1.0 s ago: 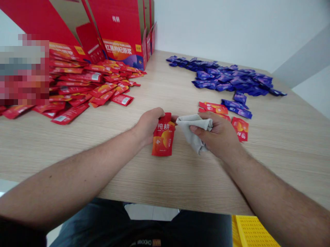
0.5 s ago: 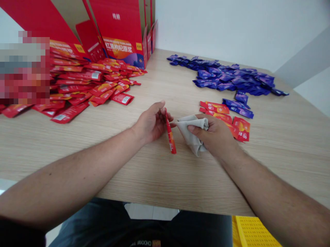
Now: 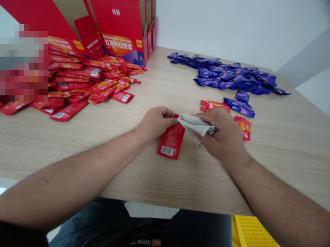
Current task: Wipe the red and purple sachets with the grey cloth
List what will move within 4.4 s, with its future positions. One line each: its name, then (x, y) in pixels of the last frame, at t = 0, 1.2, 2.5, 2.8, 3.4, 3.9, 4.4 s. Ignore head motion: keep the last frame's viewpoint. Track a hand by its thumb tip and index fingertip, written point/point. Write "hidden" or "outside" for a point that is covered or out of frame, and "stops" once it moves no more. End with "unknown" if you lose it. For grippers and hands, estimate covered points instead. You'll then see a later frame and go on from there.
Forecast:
grey cloth: (195, 126) (186, 131) (179, 156) (179, 156) (179, 156) (177, 155) (177, 158)
red sachet: (172, 139) (185, 149) (128, 84) (36, 27) hidden hidden hidden
left hand: (179, 120)/(176, 118) (181, 126)/(181, 125) (117, 63)/(114, 66) outside (69, 62)/(69, 64) (93, 70)/(96, 68) (186, 125)/(191, 121)
right hand: (194, 125)/(190, 118) (187, 130)/(181, 125) (184, 156)/(171, 154) (181, 156)/(171, 155) (180, 156)/(171, 156) (180, 158)/(170, 155) (180, 161)/(170, 158)

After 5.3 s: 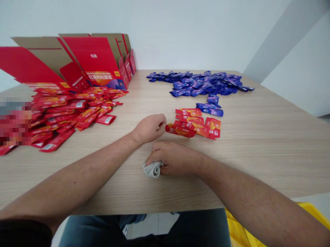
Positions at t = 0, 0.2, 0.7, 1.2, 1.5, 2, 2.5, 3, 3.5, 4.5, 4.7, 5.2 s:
grey cloth: (153, 169) (153, 170) (155, 147) (155, 147) (153, 168) (152, 147) (153, 143) (153, 184) (154, 142) (152, 157) (151, 182) (152, 148)
red sachet: (180, 130) (167, 130) (156, 156) (151, 161) (148, 154) (149, 159) (150, 160) (146, 153) (148, 159) (145, 159) (143, 155) (145, 160)
left hand: (162, 126)/(164, 126) (153, 124)/(154, 126) (152, 134)/(156, 134) (152, 138)/(150, 143) (153, 137)/(151, 142) (152, 135)/(152, 139) (152, 136)/(152, 139) (150, 132)/(151, 135) (151, 136)/(152, 138) stops
right hand: (155, 169)/(148, 169) (156, 172)/(146, 172) (156, 151)/(147, 145) (156, 149)/(149, 144) (156, 167)/(147, 166) (152, 148)/(147, 143) (154, 144)/(149, 140) (156, 179)/(146, 179) (155, 143)/(150, 138) (154, 159)/(146, 155) (154, 179)/(145, 178) (153, 149)/(147, 144)

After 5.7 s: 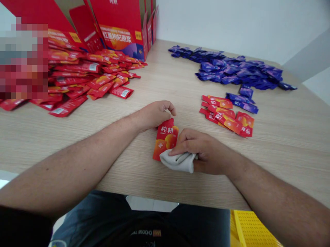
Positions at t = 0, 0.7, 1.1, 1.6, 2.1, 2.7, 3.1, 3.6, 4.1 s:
grey cloth: (178, 162) (204, 121) (214, 120) (197, 126) (193, 127) (201, 118) (200, 119) (198, 120) (198, 121)
red sachet: (166, 140) (182, 122) (179, 117) (178, 141) (176, 143) (182, 146) (181, 148) (180, 149) (173, 147)
left hand: (170, 120)/(174, 118) (171, 118)/(176, 116) (170, 101)/(173, 102) (179, 119)/(177, 121) (175, 121)/(176, 122) (184, 133)/(181, 118) (186, 142)/(184, 121) (184, 142)/(179, 124) (177, 136)/(180, 121)
right hand: (179, 163)/(168, 158) (199, 121)/(198, 113) (212, 116)/(207, 108) (190, 127)/(190, 119) (187, 129)/(185, 120) (195, 117)/(195, 109) (194, 117)/(194, 110) (192, 119)/(193, 112) (193, 119)/(192, 112)

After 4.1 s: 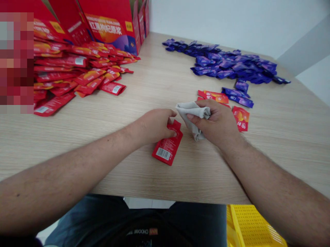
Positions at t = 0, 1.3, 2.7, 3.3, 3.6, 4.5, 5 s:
grey cloth: (193, 117) (176, 128) (173, 151) (189, 150) (181, 146) (197, 162) (193, 159)
red sachet: (168, 144) (174, 137) (174, 153) (174, 135) (174, 136) (167, 120) (95, 47)
left hand: (172, 133)/(176, 117) (170, 111)/(168, 114) (170, 130)/(168, 134) (169, 119)/(170, 121) (170, 119)/(170, 121) (155, 99)/(156, 105) (52, 19)/(58, 27)
right hand: (188, 115)/(187, 108) (176, 129)/(170, 121) (176, 148)/(166, 147) (192, 152)/(178, 154) (185, 143)/(174, 143) (197, 174)/(188, 164) (197, 168)/(186, 160)

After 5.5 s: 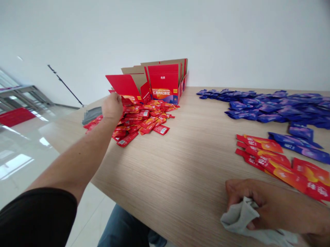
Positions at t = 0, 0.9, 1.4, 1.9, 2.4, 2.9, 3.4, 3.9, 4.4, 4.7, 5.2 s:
grey cloth: (243, 219) (240, 215) (240, 216) (239, 215) (251, 243) (229, 211) (219, 174) (246, 221) (241, 214) (255, 196) (267, 179)
red sachet: (127, 100) (132, 105) stops
red sachet: (281, 172) (281, 172) (281, 172) (271, 159) (221, 173) (217, 181) (230, 197) (222, 186) (222, 185) (223, 184) (229, 168)
left hand: (119, 97)/(119, 99) (176, 130)/(177, 128) (248, 149)/(238, 152) (242, 145)/(241, 147) (205, 157)/(204, 157) (209, 164)/(206, 166) (211, 165)/(208, 168) (210, 166)/(207, 167) (209, 166)/(207, 167) (205, 162)/(212, 161) (211, 164)/(215, 163)
right hand: (251, 233)/(237, 219) (244, 233)/(231, 217) (243, 233)/(231, 219) (241, 231)/(228, 217) outside/(237, 240) (238, 214)/(220, 210) (219, 172)/(213, 166) (250, 218)/(232, 216) (248, 215)/(231, 214) (253, 206)/(243, 195) (264, 183)/(257, 169)

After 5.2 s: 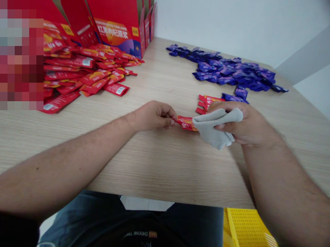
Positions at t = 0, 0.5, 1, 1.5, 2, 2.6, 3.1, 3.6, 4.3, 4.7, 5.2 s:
grey cloth: (215, 126) (213, 127) (195, 176) (184, 140) (186, 129) (185, 170) (185, 168) (194, 173) (195, 162) stops
red sachet: (187, 123) (183, 139) (180, 140) (180, 146) (179, 147) (184, 172) (185, 171) (175, 127) (113, 50) (85, 36) hidden
left hand: (172, 123)/(176, 122) (181, 118)/(178, 121) (179, 120)/(176, 122) (178, 122)/(177, 125) (178, 123)/(177, 125) (176, 126)/(177, 127) (174, 143)/(177, 142) (161, 111)/(162, 111) (94, 39)/(92, 38) (72, 29)/(70, 26) (79, 38)/(74, 34)
right hand: (213, 129)/(209, 119) (207, 129)/(206, 120) (202, 170)/(186, 176) (186, 143)/(177, 140) (190, 129)/(182, 125) (193, 171)/(176, 171) (191, 168)/(178, 168) (196, 177)/(189, 176) (197, 171)/(187, 164) (197, 170)/(187, 164) (194, 171)/(186, 164)

